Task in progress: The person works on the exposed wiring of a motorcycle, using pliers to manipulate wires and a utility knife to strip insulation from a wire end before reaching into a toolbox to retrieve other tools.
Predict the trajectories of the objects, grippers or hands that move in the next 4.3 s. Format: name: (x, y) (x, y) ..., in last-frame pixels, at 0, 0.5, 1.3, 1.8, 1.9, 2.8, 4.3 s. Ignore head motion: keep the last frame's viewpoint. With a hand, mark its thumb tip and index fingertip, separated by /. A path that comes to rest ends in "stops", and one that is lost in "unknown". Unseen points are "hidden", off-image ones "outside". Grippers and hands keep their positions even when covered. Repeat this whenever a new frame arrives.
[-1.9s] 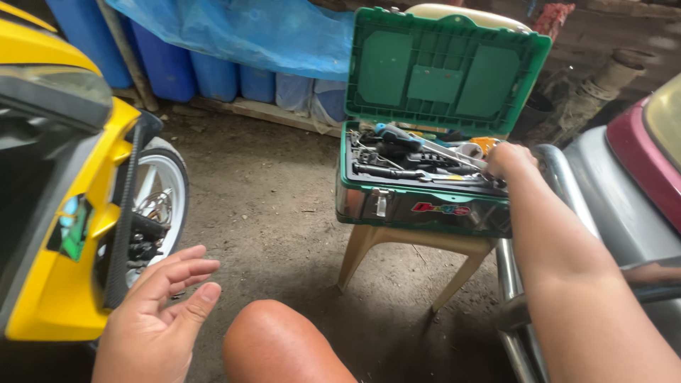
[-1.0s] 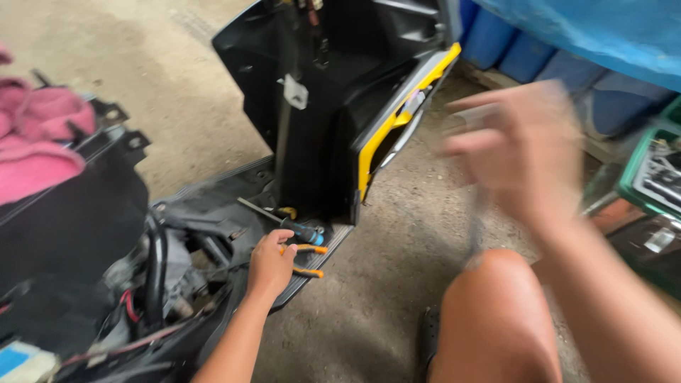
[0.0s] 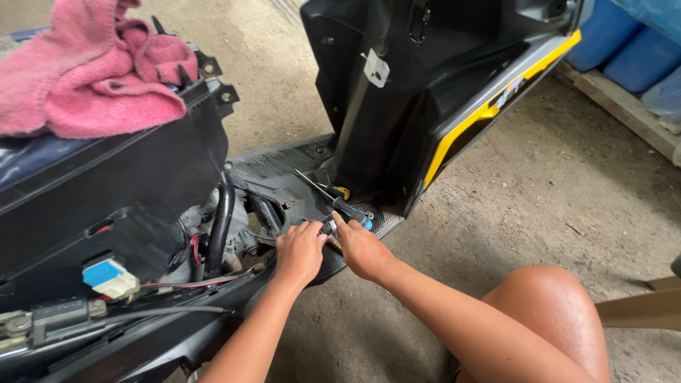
silver ring wrench: (335, 230) (354, 254) (358, 226) (368, 204) (369, 222) (367, 269) (352, 258)
thin cable with black end fitting: hidden (308, 237) (321, 245) stops
left hand: (324, 237)/(320, 229) (312, 242)/(310, 232) (322, 255)/(321, 242) (315, 251)/(319, 239) (313, 249)/(318, 237) (314, 241)/(312, 235) (314, 244)/(309, 238)
right hand: (340, 239)/(337, 211) (331, 239)/(323, 221) (346, 196)/(342, 195) (365, 174)/(359, 178) (359, 186)/(355, 194) (332, 245)/(330, 252) (319, 251)/(320, 248)

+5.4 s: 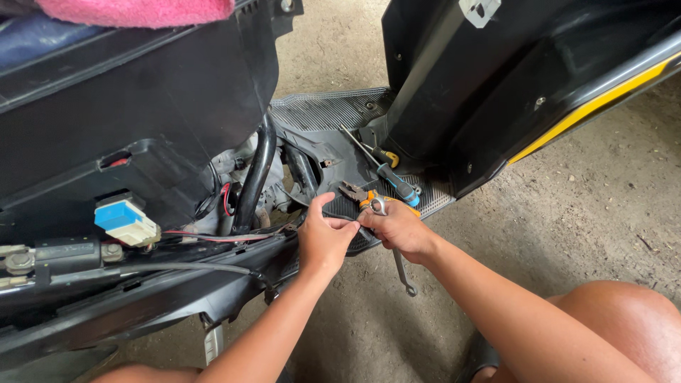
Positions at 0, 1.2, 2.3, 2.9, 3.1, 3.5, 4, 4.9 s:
silver ring wrench: (395, 250) (391, 253) (388, 254) (386, 254) (380, 247) (368, 236) (367, 229) (370, 226)
thin cable with black end fitting: (358, 223) (359, 226) (358, 229) (355, 217) (356, 212) stops
left hand: (356, 224)/(331, 196) (352, 225)/(329, 200) (351, 223)/(345, 203) (348, 213)/(344, 211) (342, 210)/(339, 209) (336, 206)/(336, 202) (335, 207)/(332, 203) (340, 209)/(340, 211)
right hand: (362, 219)/(365, 225) (360, 218)/(363, 224) (358, 218)/(359, 223) (365, 218)/(353, 216) (365, 211)/(358, 208) (359, 207)/(355, 202) (362, 209)/(362, 203) (363, 199)/(354, 199)

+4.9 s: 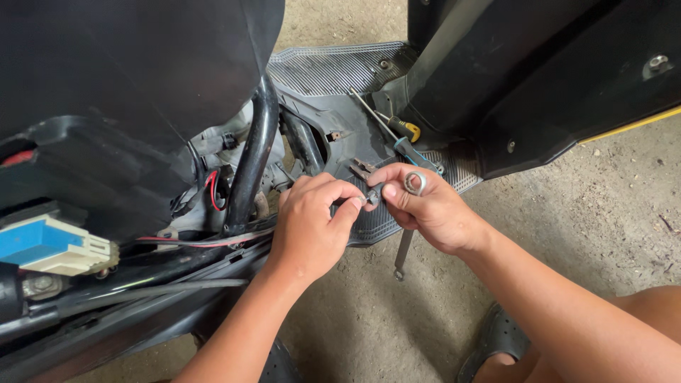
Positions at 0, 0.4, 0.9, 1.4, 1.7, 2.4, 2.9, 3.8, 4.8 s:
silver ring wrench: (408, 232) (407, 231) (409, 231) (438, 248) (453, 153) (423, 148) (387, 115) stops
thin cable with black end fitting: (372, 197) (373, 193) (374, 193) (381, 193) (379, 193) (374, 181) (365, 183) (374, 196) (376, 199)
left hand: (357, 200)/(357, 202) (355, 199)/(356, 200) (356, 198)/(353, 197) (361, 197)/(356, 194) (360, 196)/(355, 194) (351, 185)/(348, 180) (354, 185)/(351, 178) (347, 202)/(351, 192) (357, 210)/(356, 202)
right hand: (385, 187)/(372, 186) (384, 183)/(368, 185) (387, 185)/(373, 184) (402, 189)/(390, 180) (431, 141)/(442, 137) (410, 144)/(397, 133) (373, 173)/(369, 159) (373, 206)/(368, 197) (377, 211)/(373, 198)

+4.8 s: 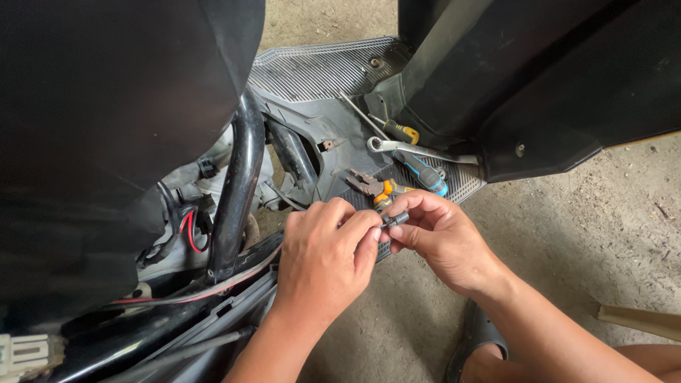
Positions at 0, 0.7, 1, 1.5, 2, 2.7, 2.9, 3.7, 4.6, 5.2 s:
right hand: (393, 230)/(389, 216) (396, 227)/(392, 214) (399, 232)/(400, 213) (399, 229)/(401, 215) (401, 217)/(390, 212) (404, 220)/(396, 215) (402, 223)/(399, 216) (405, 220)/(405, 215) (399, 222)/(392, 216) (398, 216)/(391, 211)

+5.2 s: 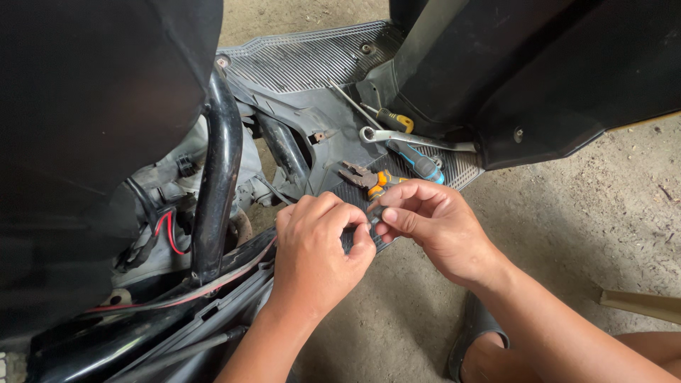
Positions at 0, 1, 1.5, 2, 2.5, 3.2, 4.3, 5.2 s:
left hand: (364, 229)/(359, 227) (363, 222)/(360, 214) (353, 218)/(355, 214) (355, 215)/(353, 213) (356, 216)/(354, 214) (358, 217)/(356, 215) (348, 216)/(350, 215) (353, 223)/(351, 220)
right hand: (389, 210)/(381, 205) (397, 198)/(388, 199) (396, 199)/(391, 200) (396, 201)/(389, 200) (387, 220)/(378, 213) (375, 228)/(372, 217) (377, 227)/(373, 223) (375, 226)/(371, 213)

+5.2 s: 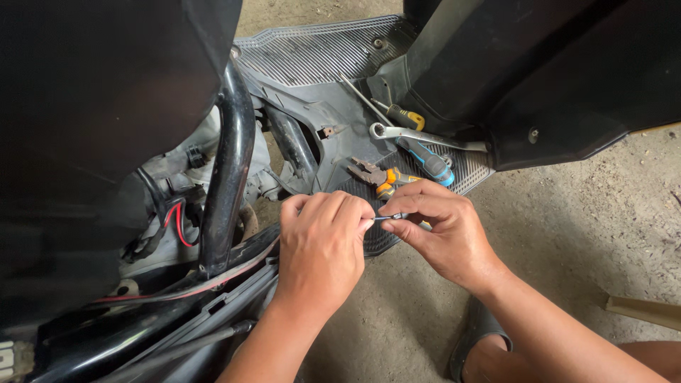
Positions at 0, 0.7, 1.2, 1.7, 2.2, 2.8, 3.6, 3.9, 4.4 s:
left hand: (366, 221)/(365, 218) (371, 221)/(367, 216) (366, 219)/(363, 216) (366, 217)/(360, 213) (364, 216)/(368, 204) (362, 218)/(374, 208) (367, 212)/(371, 201) (367, 213)/(370, 205) (375, 220)/(374, 187)
right hand: (387, 225)/(384, 212) (388, 226)/(399, 210) (391, 222)/(392, 194) (399, 208)/(390, 195) (399, 205)/(391, 199) (401, 203)/(393, 199) (399, 206)/(392, 195) (397, 210)/(388, 196) (394, 223)/(391, 202)

